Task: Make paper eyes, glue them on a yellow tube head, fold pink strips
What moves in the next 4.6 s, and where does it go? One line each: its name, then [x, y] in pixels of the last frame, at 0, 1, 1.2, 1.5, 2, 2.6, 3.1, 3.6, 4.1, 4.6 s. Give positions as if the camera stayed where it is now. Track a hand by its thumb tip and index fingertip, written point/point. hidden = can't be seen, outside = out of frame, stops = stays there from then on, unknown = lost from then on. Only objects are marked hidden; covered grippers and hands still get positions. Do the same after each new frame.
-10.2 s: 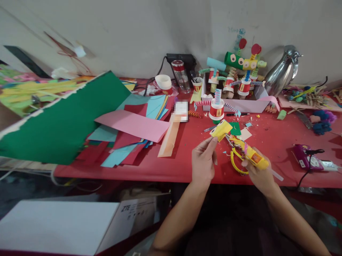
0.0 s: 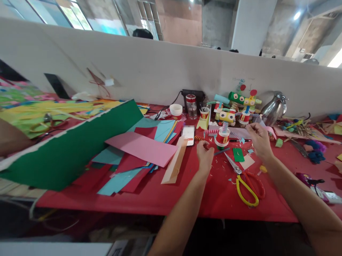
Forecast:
yellow hot glue gun: [264, 169] [264, 169] [264, 169] [264, 169] [264, 169] [264, 169] [264, 169] [264, 169] [268, 168] [279, 161]
left hand: [210, 149]/[208, 144] [226, 143]/[219, 135] [225, 144]/[218, 136] [223, 137]/[222, 134] [227, 126]/[226, 125] [227, 127]/[226, 131] [227, 128]/[222, 123] [220, 122]/[220, 122] stops
right hand: [245, 126]/[244, 130] [229, 123]/[230, 120] [230, 121]/[229, 123] [229, 123]/[231, 127] [230, 123]/[230, 125] [231, 124]/[230, 126] [231, 124]/[230, 125] [234, 126]/[233, 120] [271, 174]/[270, 169] [270, 164]/[270, 166]

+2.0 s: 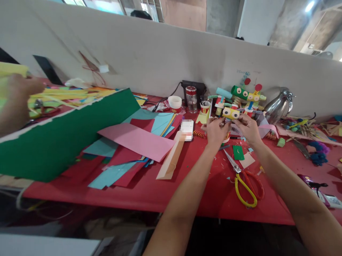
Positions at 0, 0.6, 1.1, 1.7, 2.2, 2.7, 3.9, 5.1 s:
yellow hot glue gun: [262, 169] [262, 169] [262, 169] [262, 169] [269, 169] [282, 162] [245, 132] [268, 153]
left hand: [229, 123]/[228, 121] [229, 123]/[228, 127] [229, 125]/[223, 119] [221, 118]/[222, 118] [220, 118]/[220, 117] [220, 117]/[220, 117] [221, 118]/[222, 119] [218, 119]/[221, 119]
right hand: [232, 119]/[232, 121] [233, 120]/[232, 123] [234, 120]/[232, 122] [236, 122]/[236, 116] [272, 174]/[271, 169] [272, 165]/[272, 167] [236, 135]/[235, 141] [265, 158]/[268, 157]

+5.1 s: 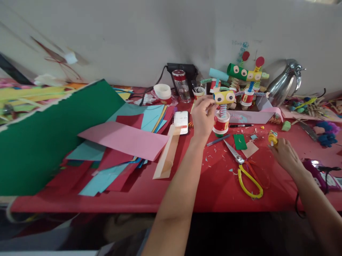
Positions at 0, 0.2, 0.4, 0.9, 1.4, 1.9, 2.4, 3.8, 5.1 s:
yellow hot glue gun: [274, 140] [271, 147] stops
left hand: [214, 106]/[217, 105] [214, 105]/[217, 105] [216, 105]/[218, 105] [222, 108]/[216, 96] [226, 108]/[217, 96] [226, 106]/[216, 95] [225, 107]/[216, 95] [221, 111]/[216, 95] [196, 145]/[201, 150]
right hand: [270, 144]/[273, 143] [270, 151]/[273, 148] [267, 133]/[266, 125] [228, 97]/[225, 93] [228, 98]/[225, 92] [229, 98]/[224, 92] [228, 97]/[224, 91] [227, 96]/[222, 91] [230, 115]/[232, 111]

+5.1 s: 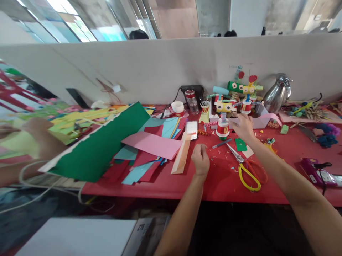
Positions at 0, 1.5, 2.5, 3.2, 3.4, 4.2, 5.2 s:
red and yellow folded paper spring: [204, 133] [204, 133] hidden hidden hidden [219, 143] [208, 131]
left hand: [202, 145]/[206, 150] [236, 178]/[243, 179] [205, 135]/[207, 130] [205, 133]/[211, 132] [206, 133]/[210, 131] [221, 148]/[218, 141] [210, 135]/[209, 130]
right hand: [228, 121]/[230, 118] [285, 184]/[287, 191] [277, 157]/[284, 160] [251, 171]/[252, 168] [253, 171]/[252, 168] [261, 170]/[263, 182] [253, 171]/[259, 183]

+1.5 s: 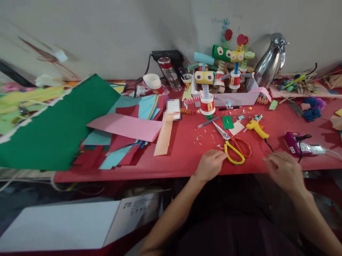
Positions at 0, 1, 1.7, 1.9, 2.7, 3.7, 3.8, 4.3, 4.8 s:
red and yellow folded paper spring: [188, 112] hidden hidden hidden [200, 122] [192, 109] [192, 111] [192, 106] [192, 106]
left hand: [220, 155]/[227, 156] [188, 114]/[190, 109] [188, 112]/[195, 111] [189, 112]/[194, 110] [201, 126]/[199, 119] [194, 115]/[193, 109] [194, 115]/[191, 109] [202, 141]/[203, 137] [233, 165]/[235, 164]
right hand: [266, 158]/[267, 164] [262, 134]/[268, 137] [236, 148]/[237, 145] [237, 148]/[237, 145] [244, 147]/[245, 157] [237, 149]/[242, 159] [237, 149]/[240, 158] [235, 155]/[232, 151] [266, 130]/[267, 128]

